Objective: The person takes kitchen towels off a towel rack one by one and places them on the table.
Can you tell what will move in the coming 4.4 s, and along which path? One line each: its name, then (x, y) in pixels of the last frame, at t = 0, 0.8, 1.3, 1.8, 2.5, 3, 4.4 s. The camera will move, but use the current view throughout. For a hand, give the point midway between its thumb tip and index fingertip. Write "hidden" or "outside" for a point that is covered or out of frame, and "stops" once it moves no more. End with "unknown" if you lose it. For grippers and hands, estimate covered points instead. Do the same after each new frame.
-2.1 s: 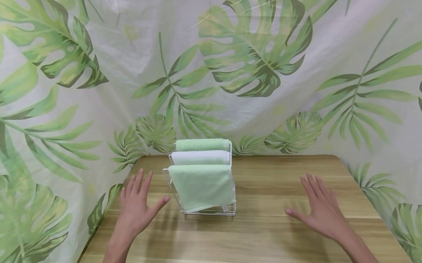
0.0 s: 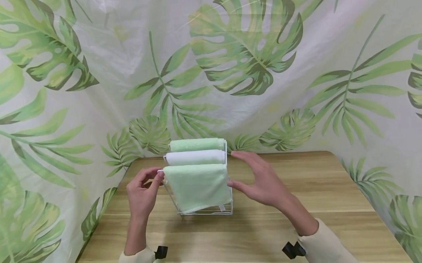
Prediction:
light green towel with tag: (198, 186) (198, 186) (198, 186) (198, 187) (196, 186) (197, 186) (194, 167)
right hand: (222, 168) (198, 164) (187, 168) (186, 167) (184, 166) (185, 166) (185, 147)

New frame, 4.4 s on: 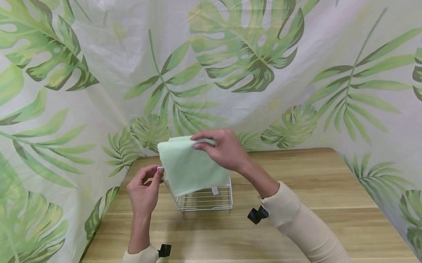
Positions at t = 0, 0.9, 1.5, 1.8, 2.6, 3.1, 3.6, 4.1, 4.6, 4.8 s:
light green towel with tag: (195, 165) (196, 153) (209, 151) (218, 152) (236, 146) (257, 148) (277, 152) (274, 177) (270, 192) (269, 198)
right hand: (186, 145) (189, 130) (203, 126) (213, 127) (233, 119) (258, 122) (276, 128) (268, 152) (261, 169) (259, 176)

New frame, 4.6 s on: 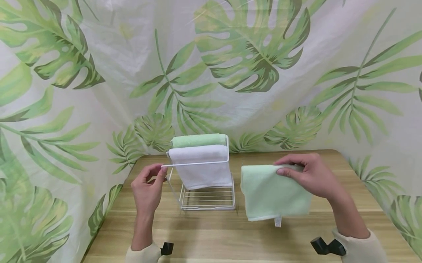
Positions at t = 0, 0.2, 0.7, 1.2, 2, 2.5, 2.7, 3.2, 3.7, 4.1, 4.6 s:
light green towel with tag: (276, 191) (274, 198) (272, 214) (269, 221) (262, 205) (261, 205) stops
right hand: (266, 169) (264, 176) (262, 193) (258, 196) (249, 179) (246, 180) (246, 180) (245, 178) (235, 162) (225, 148) (205, 146)

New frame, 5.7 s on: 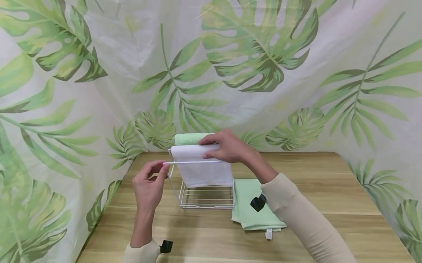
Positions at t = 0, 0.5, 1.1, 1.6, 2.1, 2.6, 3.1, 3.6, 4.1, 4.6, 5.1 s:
white towel: (202, 164) (203, 167) (202, 161) (200, 147) (199, 135) (206, 125) (225, 122) (253, 128) (283, 130) (298, 153) (304, 176)
right hand: (193, 150) (194, 150) (194, 144) (194, 127) (194, 112) (204, 100) (226, 96) (253, 101) (287, 104) (295, 128) (297, 151)

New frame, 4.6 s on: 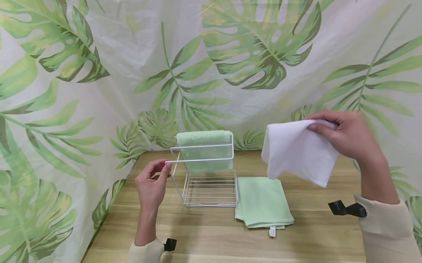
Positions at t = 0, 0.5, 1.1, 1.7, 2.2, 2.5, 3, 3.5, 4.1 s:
white towel: (301, 150) (307, 173) (322, 200) (335, 222) (325, 219) (320, 210) (315, 205) (310, 205) (309, 205)
right hand: (298, 125) (300, 149) (313, 174) (322, 193) (313, 193) (307, 184) (302, 178) (296, 181) (293, 182)

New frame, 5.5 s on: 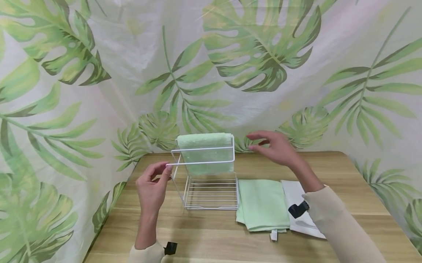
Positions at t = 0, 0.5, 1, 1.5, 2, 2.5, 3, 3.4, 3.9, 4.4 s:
light green textured towel: (206, 154) (206, 154) (206, 154) (206, 154) (208, 156) (206, 150) (203, 138) (202, 128) (206, 119) (224, 117)
right hand: (240, 142) (216, 133) (199, 135) (194, 138) (197, 139) (196, 132) (195, 118) (194, 106) (200, 94) (220, 92)

